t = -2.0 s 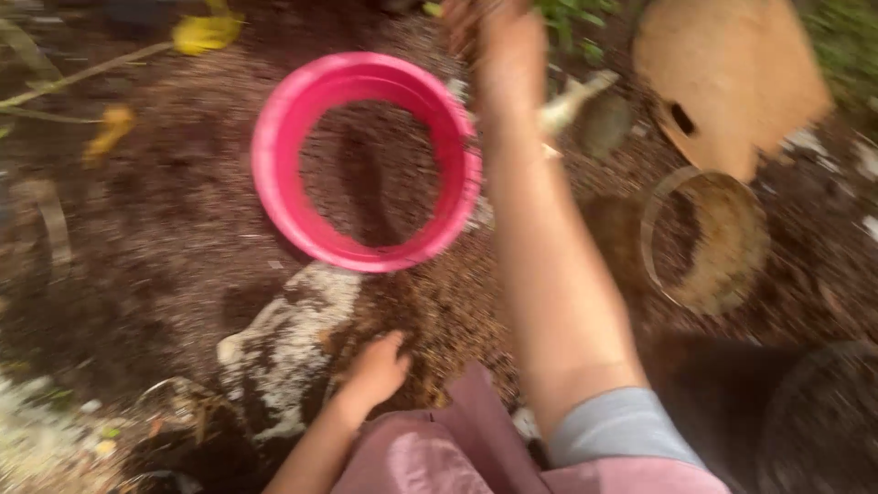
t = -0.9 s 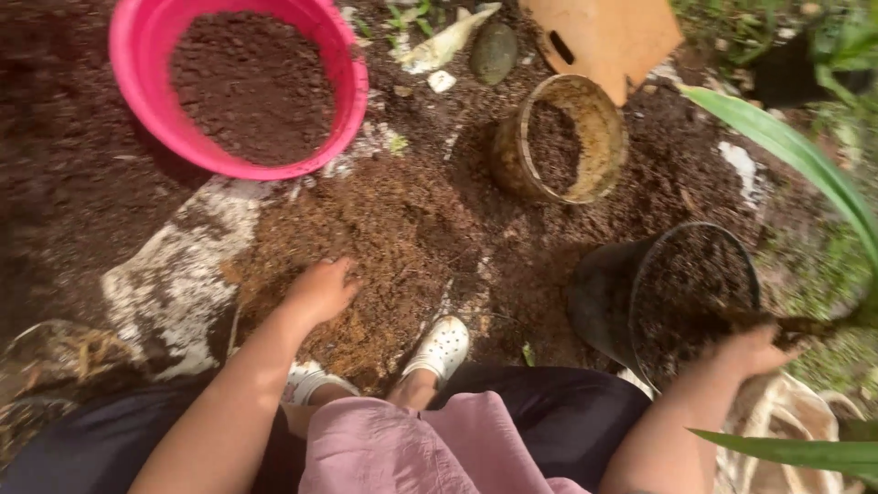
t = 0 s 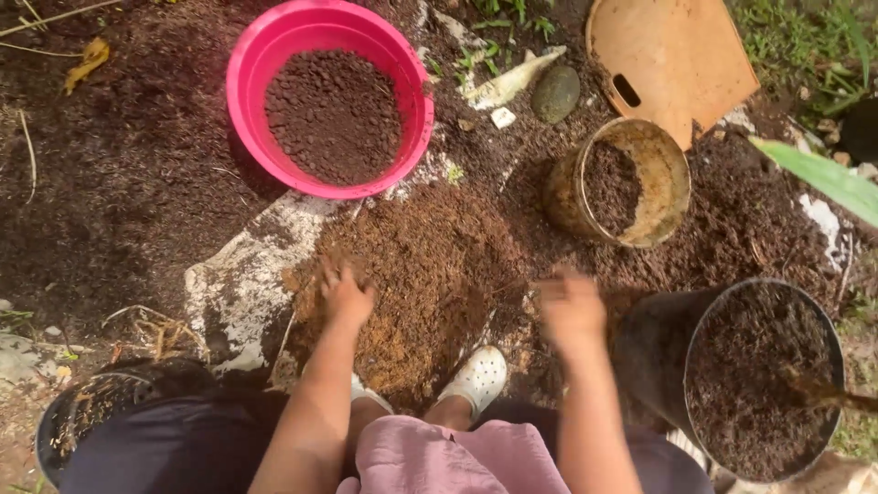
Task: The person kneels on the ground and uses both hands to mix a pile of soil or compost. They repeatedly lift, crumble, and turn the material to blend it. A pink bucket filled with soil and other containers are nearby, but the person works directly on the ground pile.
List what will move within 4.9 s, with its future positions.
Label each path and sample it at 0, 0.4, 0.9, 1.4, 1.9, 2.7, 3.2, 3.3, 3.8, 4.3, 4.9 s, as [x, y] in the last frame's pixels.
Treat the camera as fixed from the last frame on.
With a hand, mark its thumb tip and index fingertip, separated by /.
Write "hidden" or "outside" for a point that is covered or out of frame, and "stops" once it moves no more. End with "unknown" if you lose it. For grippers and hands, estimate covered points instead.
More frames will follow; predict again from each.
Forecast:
pile of brown soil mix: [409, 285] [404, 284] [401, 281] [410, 281] [421, 270] [414, 271] [417, 273] [416, 276] [410, 265] [416, 276] [401, 283]
left hand: [371, 285]/[346, 260] [380, 276]/[365, 246] [399, 296]/[389, 251] [412, 279]/[394, 266] [429, 291]/[404, 295] [429, 309]/[401, 296] [447, 313]/[440, 293] [446, 317]/[440, 294] [424, 300]/[412, 297] [443, 303]/[438, 284] [398, 319]/[383, 297]
right hand: [562, 296]/[564, 285] [419, 298]/[408, 273] [415, 247]/[437, 213] [438, 285]/[450, 261] [443, 313]/[448, 286] [480, 313]/[475, 304] [454, 311]/[465, 293] [462, 311]/[477, 293] [482, 304]/[490, 287] [477, 299]/[495, 278] [445, 320]/[466, 291]

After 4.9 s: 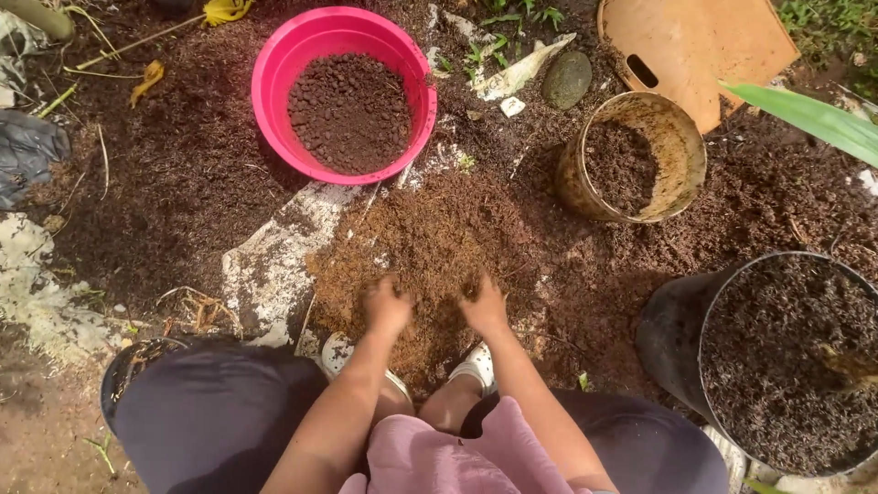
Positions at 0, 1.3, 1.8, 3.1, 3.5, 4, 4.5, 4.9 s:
pile of brown soil mix: [423, 272] [425, 257] [429, 260] [436, 259] [430, 262] [433, 245] [430, 250] [428, 257]
left hand: [410, 297]/[398, 278] [437, 257]/[434, 254] [466, 264]/[464, 248] [433, 283]/[426, 272] [435, 276]/[418, 270] [449, 234]/[443, 234] [436, 267]/[427, 254] [435, 248]/[419, 251]
right hand: [456, 299]/[478, 273] [494, 256]/[501, 245] [509, 254]/[521, 244] [483, 286]/[497, 278] [469, 281]/[491, 275] [476, 253]/[482, 248] [473, 232]/[500, 219] [445, 274]/[461, 254]

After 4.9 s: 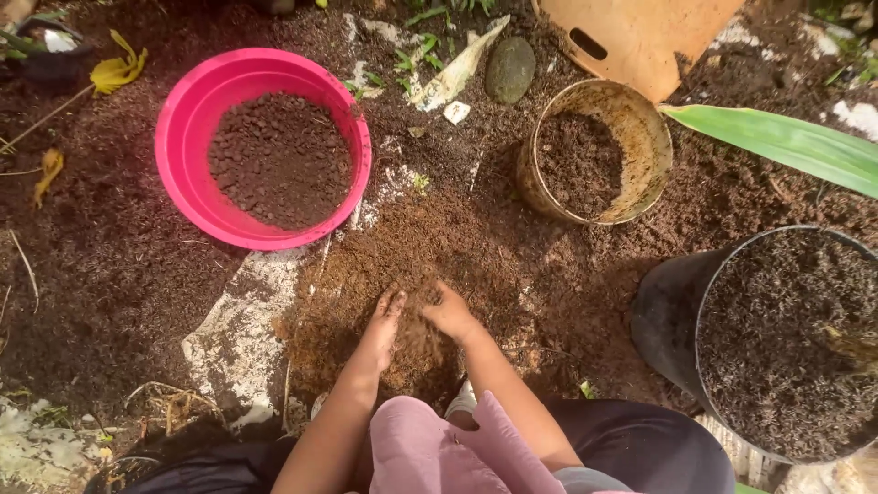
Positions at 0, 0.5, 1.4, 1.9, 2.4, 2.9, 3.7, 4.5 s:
pile of brown soil mix: [398, 299] [396, 310] [394, 305] [390, 327] [394, 354] [372, 356] [347, 312] [337, 340]
left hand: [402, 293]/[388, 293] [402, 293]/[388, 283] [375, 327]/[348, 318] [357, 330]/[330, 323] [369, 353]/[368, 326] [321, 409]/[321, 367] [252, 381]/[256, 351] [297, 370]/[301, 338]
right hand: [419, 315]/[434, 284] [419, 301]/[427, 273] [401, 326]/[392, 320] [441, 280]/[443, 273] [461, 294]/[466, 289] [436, 345]/[434, 322] [378, 395]/[356, 386] [381, 308]/[416, 265]

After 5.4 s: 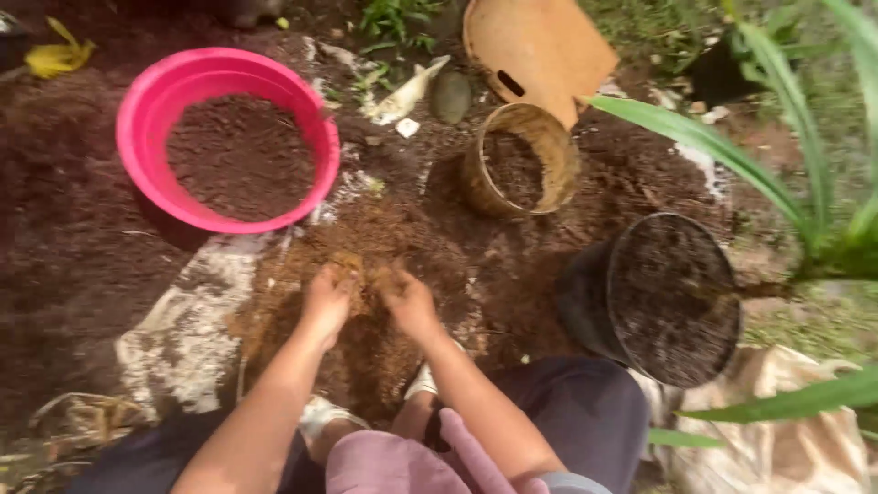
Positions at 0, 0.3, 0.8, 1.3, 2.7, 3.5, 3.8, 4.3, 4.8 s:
left hand: [355, 273]/[356, 273] [352, 280]/[346, 267] [344, 279]/[331, 268] [303, 290]/[294, 277] [320, 289]/[325, 290] [331, 316]/[321, 300] [324, 323]/[318, 303] stops
right hand: [379, 287]/[384, 274] [402, 282]/[408, 267] [400, 263]/[396, 270] [382, 288]/[385, 277] [337, 267]/[338, 276] [367, 338]/[400, 293] [377, 327]/[397, 279] [427, 282]/[427, 277] [405, 287]/[409, 276]

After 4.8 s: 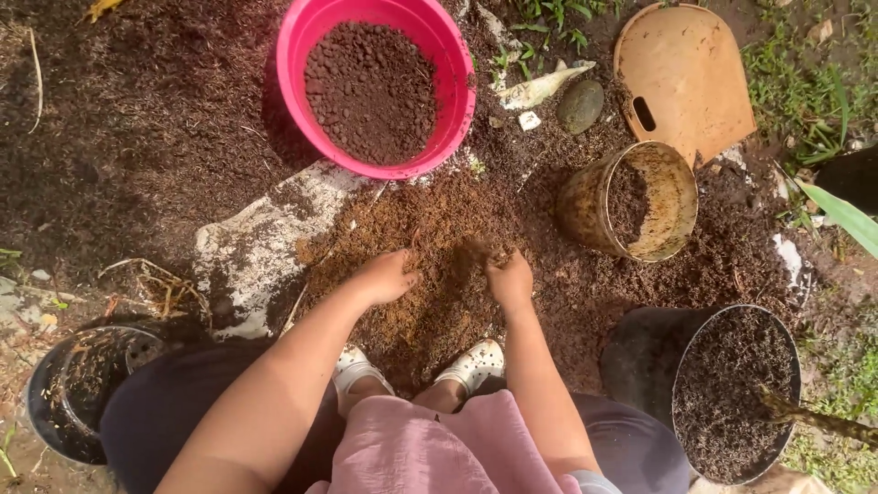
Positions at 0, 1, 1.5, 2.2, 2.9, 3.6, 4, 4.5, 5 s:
pile of brown soil mix: [425, 274] [410, 263] [414, 259] [414, 259] [414, 259] [424, 267] [421, 268] [426, 273] [427, 275]
left hand: [416, 281]/[409, 260] [409, 283]/[401, 262] [426, 281]/[423, 257] [405, 280]/[395, 250] [413, 279]/[405, 252] [423, 282]/[418, 263] [399, 273]/[395, 256] [394, 272]/[392, 254] [394, 269]/[391, 248]
right hand: [481, 272]/[487, 263] [480, 280]/[503, 282] [545, 273]/[551, 273] [591, 296]/[606, 294] [563, 289]/[594, 278] [498, 286]/[504, 282] [437, 281]/[451, 272] [437, 236]/[443, 232] [428, 263]/[436, 265]

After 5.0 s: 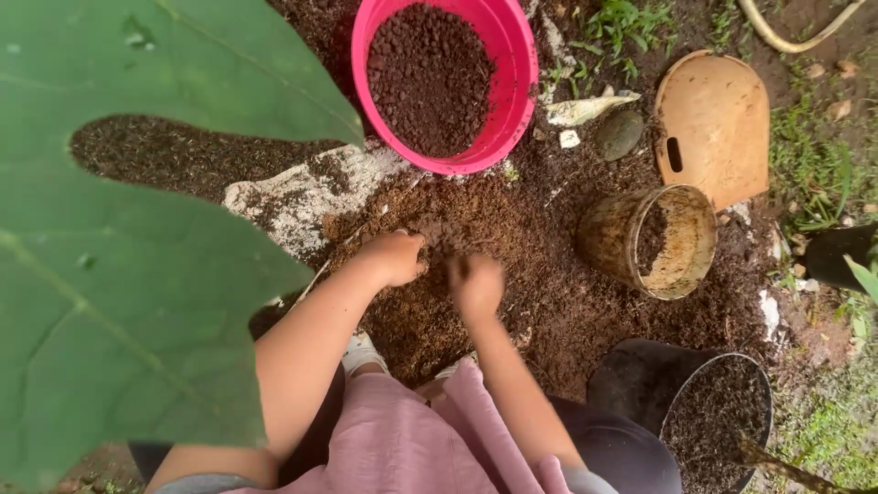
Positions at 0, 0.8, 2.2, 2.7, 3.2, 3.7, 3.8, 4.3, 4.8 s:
pile of brown soil mix: [439, 274] [438, 287] [433, 277] [433, 281] [425, 270] [427, 271] [425, 268] [417, 264] [438, 276]
left hand: [423, 267]/[420, 245] [450, 318]/[447, 287] [432, 315]/[434, 287] [435, 335]/[436, 298] [418, 296]/[419, 274] [433, 279]/[430, 257] [429, 279]/[428, 254] [424, 271]/[414, 248] [449, 277]/[442, 253]
right hand: [450, 265]/[456, 268] [502, 293]/[493, 290] [441, 296]/[445, 289] [435, 304]/[438, 299] [446, 293]/[442, 279] [474, 265]/[481, 256] [487, 253]/[496, 241] [465, 257]/[486, 230] [498, 250]/[502, 236]

